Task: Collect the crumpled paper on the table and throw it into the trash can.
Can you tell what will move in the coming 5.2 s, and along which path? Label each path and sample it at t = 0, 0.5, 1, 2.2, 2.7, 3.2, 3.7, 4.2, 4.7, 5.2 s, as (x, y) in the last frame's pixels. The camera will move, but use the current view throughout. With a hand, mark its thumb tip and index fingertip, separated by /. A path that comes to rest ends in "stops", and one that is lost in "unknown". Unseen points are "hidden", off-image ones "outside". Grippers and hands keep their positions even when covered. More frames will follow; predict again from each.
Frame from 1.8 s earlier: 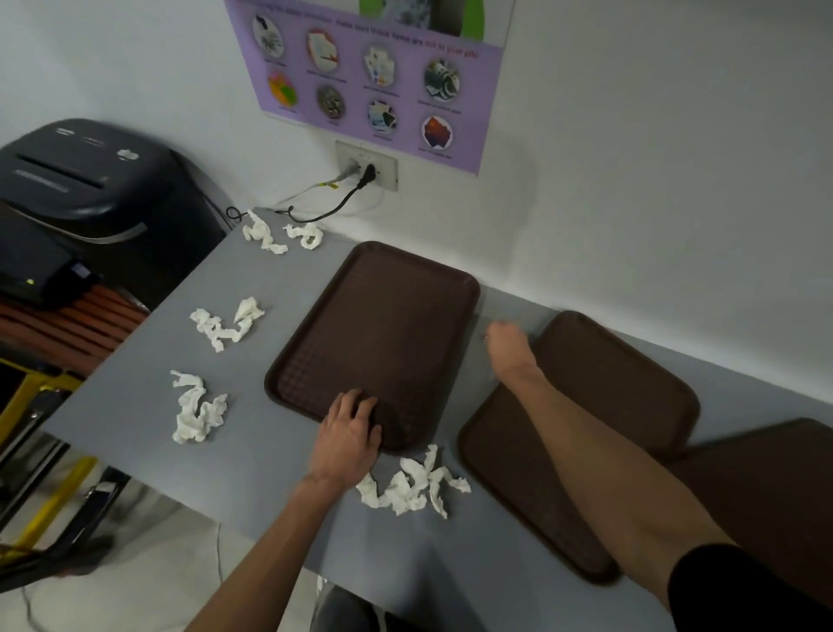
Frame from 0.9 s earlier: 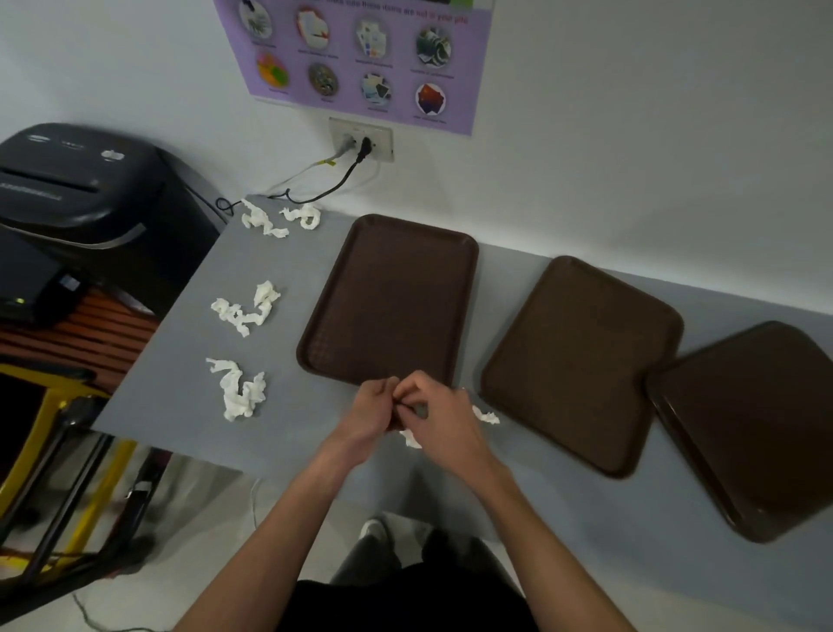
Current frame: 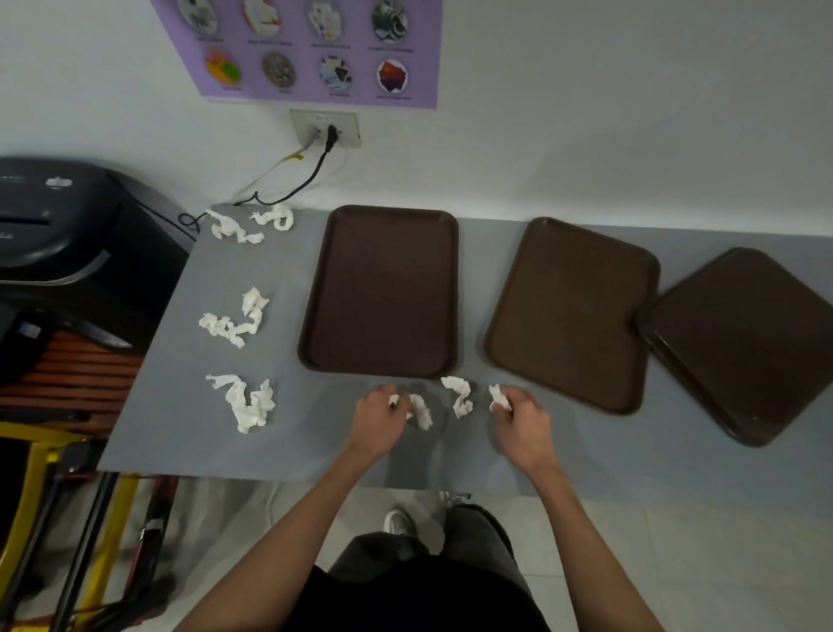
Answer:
crumpled white paper: (415, 409) (403, 395) (384, 388) (732, 494) outside outside outside outside outside hidden
crumpled white paper: (498, 397) (498, 396) hidden hidden hidden outside outside outside hidden hidden
left hand: (404, 395)/(399, 407) (396, 372)/(397, 383) (397, 372)/(393, 395) outside outside outside outside outside outside outside
right hand: (500, 408)/(494, 396) (500, 392)/(501, 409) (459, 386)/(468, 381) outside outside outside outside outside outside outside

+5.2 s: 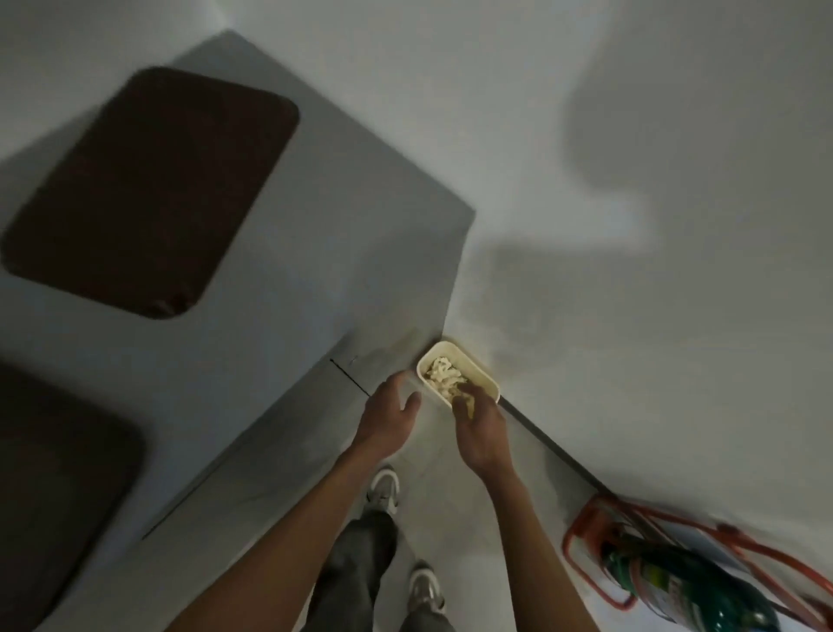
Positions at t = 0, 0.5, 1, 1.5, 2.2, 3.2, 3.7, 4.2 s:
left hand: (417, 394)/(403, 371) (170, 627)/(167, 540) unknown
right hand: (459, 398)/(460, 391) (309, 574)/(312, 518) unknown

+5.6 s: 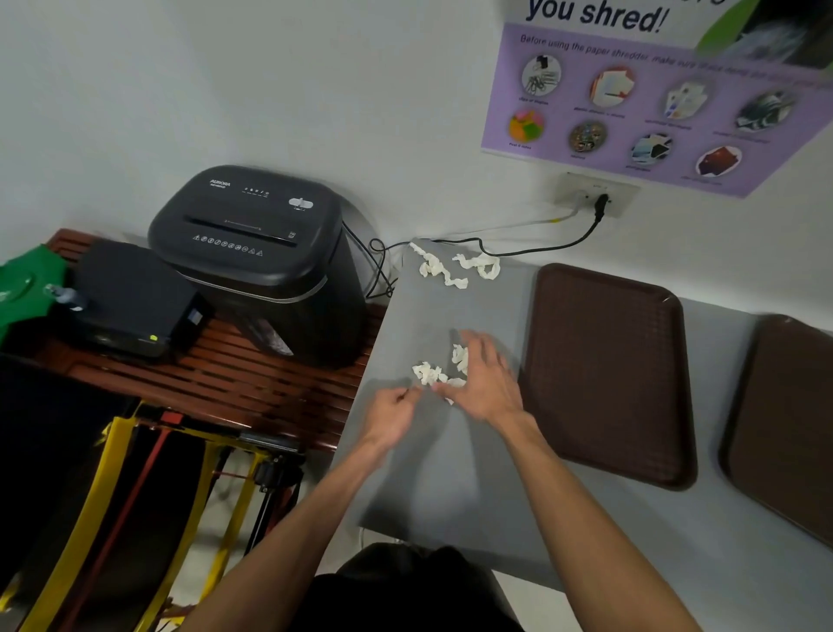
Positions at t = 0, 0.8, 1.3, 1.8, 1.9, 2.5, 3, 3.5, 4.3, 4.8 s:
large crumpled white paper: hidden (419, 395) hidden hidden hidden outside outside outside outside hidden
crumpled white paper: (459, 358) (502, 417) hidden hidden hidden hidden outside outside outside hidden
left hand: (420, 385)/(411, 412) (436, 394)/(423, 413) (554, 461)/(542, 492) outside outside outside outside outside outside outside
right hand: (435, 386)/(466, 336) (497, 407)/(491, 426) (645, 510)/(633, 509) outside outside outside outside outside outside outside

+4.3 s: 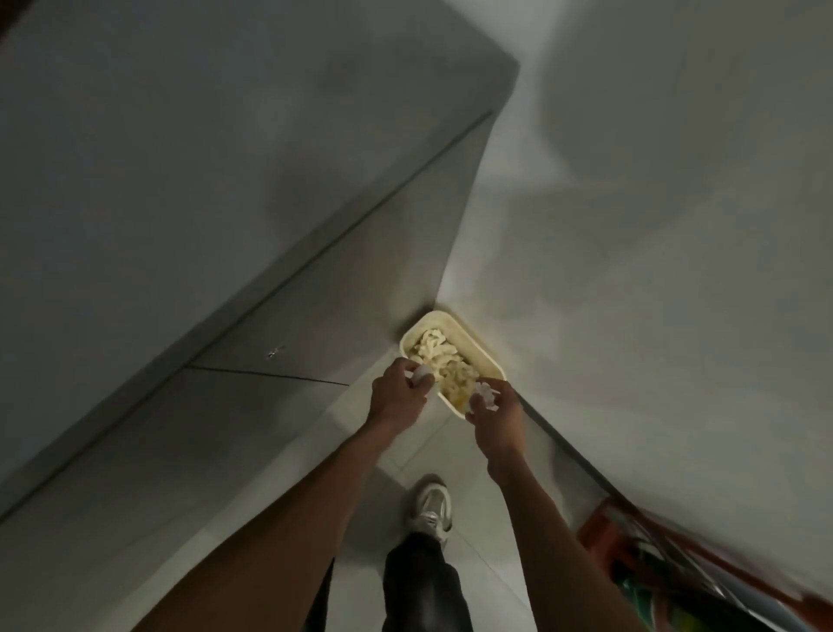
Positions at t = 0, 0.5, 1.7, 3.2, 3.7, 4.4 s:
left hand: (436, 375)/(421, 373) (421, 371)/(400, 357) unknown
right hand: (476, 396)/(481, 382) (464, 379)/(478, 355) unknown

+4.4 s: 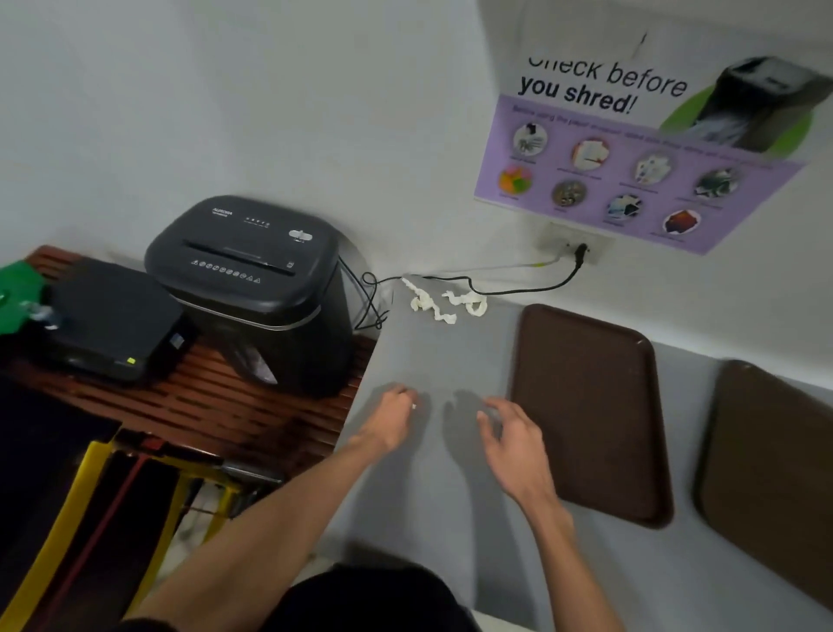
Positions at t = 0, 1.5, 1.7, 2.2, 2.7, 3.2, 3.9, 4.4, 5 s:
small crumpled white paper: (413, 405) hidden hidden hidden hidden hidden (709, 620) outside outside
long twisted white paper: (426, 302) (426, 302) (426, 302) (416, 293) (430, 339) (466, 405) outside hidden hidden
left hand: (404, 412)/(411, 415) (417, 338)/(434, 341) (392, 328)/(406, 343) (371, 327)/(372, 352) (385, 338)/(388, 356) (433, 378)/(437, 389) (746, 631)/outside outside outside
right hand: (481, 417)/(483, 406) (428, 357)/(417, 344) (397, 359)/(395, 336) (446, 325)/(416, 297) (434, 358)/(432, 356) (476, 392)/(468, 399) outside outside outside

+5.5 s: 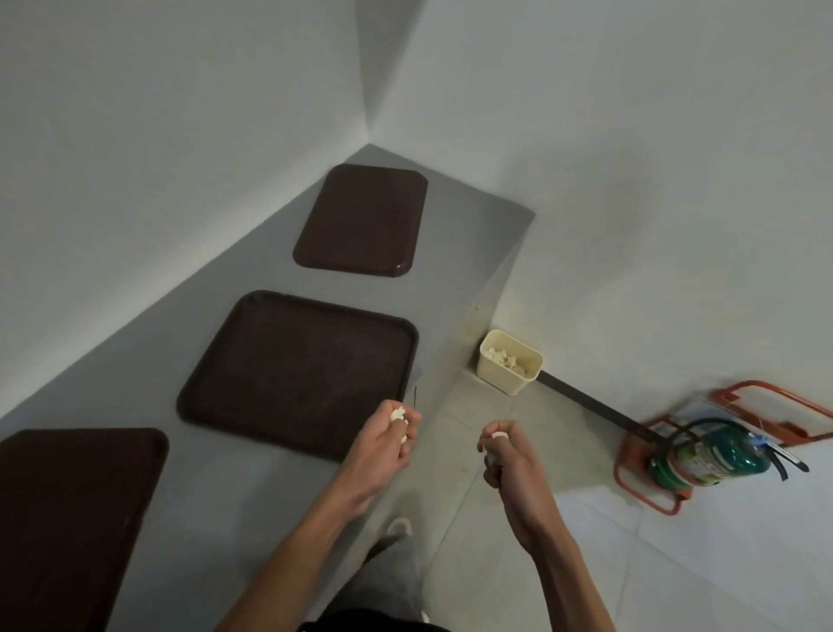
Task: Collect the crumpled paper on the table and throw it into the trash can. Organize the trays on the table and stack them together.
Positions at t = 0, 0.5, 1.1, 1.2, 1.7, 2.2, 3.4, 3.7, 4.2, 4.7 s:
small crumpled white paper: (398, 417) (517, 315) (530, 316) (531, 321) (515, 343) (508, 346) hidden hidden hidden hidden
long twisted white paper: (498, 437) (575, 315) (572, 299) (568, 306) (539, 338) hidden hidden hidden hidden hidden
left hand: (400, 428)/(417, 430) (519, 315)/(528, 312) (539, 313)/(537, 315) (538, 320)/(536, 319) (522, 340)/(519, 342) (514, 342)/(505, 348) (505, 301)/(498, 290) (467, 304)/(457, 295) (402, 309)/(400, 299) (346, 249)/(340, 250)
right hand: (489, 445)/(481, 444) (564, 327)/(555, 314) (563, 311)/(562, 304) (561, 318)/(559, 310) (534, 337)/(533, 338) (539, 345)/(537, 346) (559, 269)/(555, 266) (544, 267)/(538, 265) (498, 249)/(493, 248) (434, 195)/(435, 194)

